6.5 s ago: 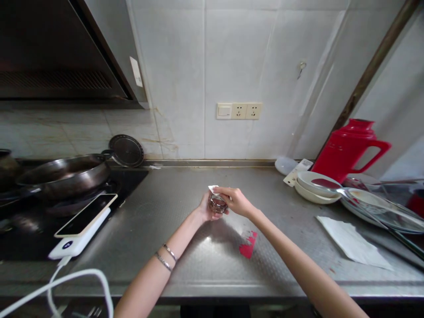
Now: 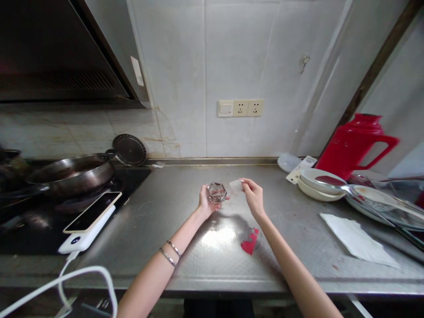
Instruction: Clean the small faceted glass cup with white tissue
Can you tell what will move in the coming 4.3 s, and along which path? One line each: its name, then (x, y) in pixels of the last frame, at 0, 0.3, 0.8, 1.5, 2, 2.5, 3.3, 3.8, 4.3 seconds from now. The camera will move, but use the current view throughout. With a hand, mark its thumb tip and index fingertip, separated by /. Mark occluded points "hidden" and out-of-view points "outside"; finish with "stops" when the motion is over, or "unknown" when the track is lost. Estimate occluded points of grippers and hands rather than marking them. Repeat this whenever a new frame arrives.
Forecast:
small folded white tissue: (237, 185) (240, 195) (236, 203) (228, 191) (233, 192) (238, 193) (227, 195) (229, 185) (217, 193)
left hand: (209, 185)/(224, 190) (206, 183)/(221, 186) (210, 183)/(223, 190) (212, 183)/(215, 181) (230, 205)/(214, 180) (227, 203)/(218, 183) (221, 204)/(212, 186) (223, 210)/(217, 189) (225, 209)/(219, 189)
right hand: (243, 184)/(237, 182) (238, 186)/(234, 190) (225, 192)/(225, 196) (224, 190)/(226, 193) (221, 194)/(224, 192) (239, 187)/(235, 179) (226, 191)/(225, 189) (228, 186)/(225, 184) (221, 197)/(212, 192)

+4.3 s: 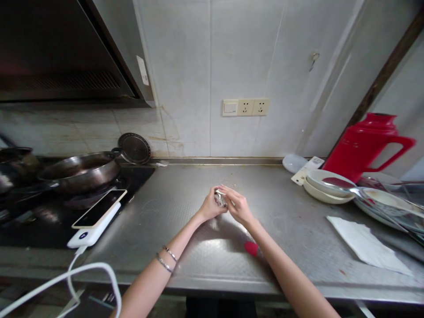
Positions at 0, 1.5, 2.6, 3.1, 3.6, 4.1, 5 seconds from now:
small folded white tissue: (221, 193) (223, 190) (228, 186) (230, 191) hidden hidden (224, 189)
left hand: (229, 208)/(223, 189) (231, 210)/(226, 194) (231, 204)/(225, 194) (228, 197)/(223, 191) (225, 191)/(229, 195) (231, 212)/(217, 179) (229, 212)/(227, 190)
right hand: (226, 197)/(216, 192) (225, 189)/(219, 189) (232, 188)/(226, 186) (233, 190)/(227, 189) (224, 205)/(223, 183) (225, 196)/(225, 185) (228, 191)/(220, 189)

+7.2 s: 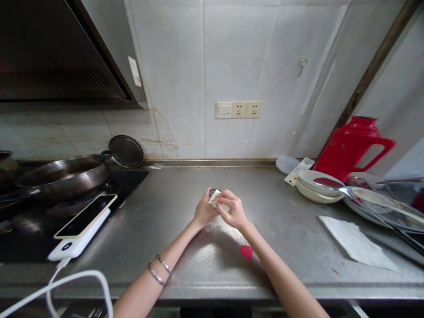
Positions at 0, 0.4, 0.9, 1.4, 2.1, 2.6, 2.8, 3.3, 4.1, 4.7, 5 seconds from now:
small folded white tissue: (215, 197) (223, 186) (222, 192) (216, 192) (221, 187) (221, 187) (221, 187) (221, 187) (220, 189) (216, 191) (219, 194)
left hand: (222, 206)/(217, 193) (226, 208)/(218, 195) (224, 203)/(216, 195) (224, 206)/(219, 195) (227, 201)/(222, 199) (222, 196)/(218, 193) (224, 204)/(217, 190) (224, 206)/(214, 187) (224, 209)/(215, 191) stops
right hand: (217, 202)/(211, 206) (228, 188)/(222, 185) (227, 191)/(221, 191) (220, 197)/(212, 191) (226, 189)/(220, 187) (213, 210)/(214, 188) (215, 203)/(216, 187) (223, 188)/(216, 189) (223, 193)/(217, 191) (217, 190)/(214, 196) (219, 192)/(214, 198)

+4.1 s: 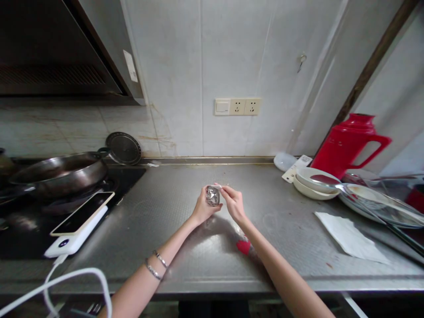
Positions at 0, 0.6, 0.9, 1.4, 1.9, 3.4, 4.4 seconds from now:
small folded white tissue: (217, 185) (213, 188) (216, 190) (219, 184) (213, 186) (218, 189) (206, 200)
right hand: (220, 190)/(214, 188) (214, 187)/(212, 193) (216, 189)/(211, 195) (224, 184)/(219, 188) (217, 192)/(209, 187) (222, 188)/(216, 192) (209, 201)/(202, 202)

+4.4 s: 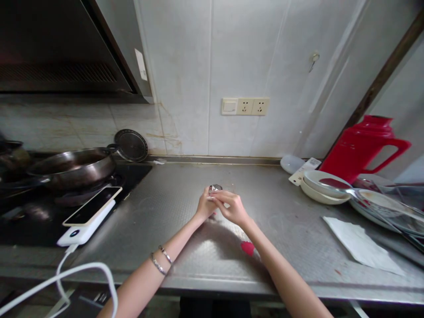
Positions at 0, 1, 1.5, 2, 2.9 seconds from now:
small folded white tissue: (212, 198) (224, 181) (223, 183) (217, 185) (218, 185)
left hand: (224, 199)/(216, 190) (228, 210)/(214, 176) (227, 208)/(220, 184) stops
right hand: (215, 200)/(208, 200) (222, 188)/(221, 181) (225, 184)/(221, 186) (222, 190)/(215, 185) (224, 189)/(217, 186)

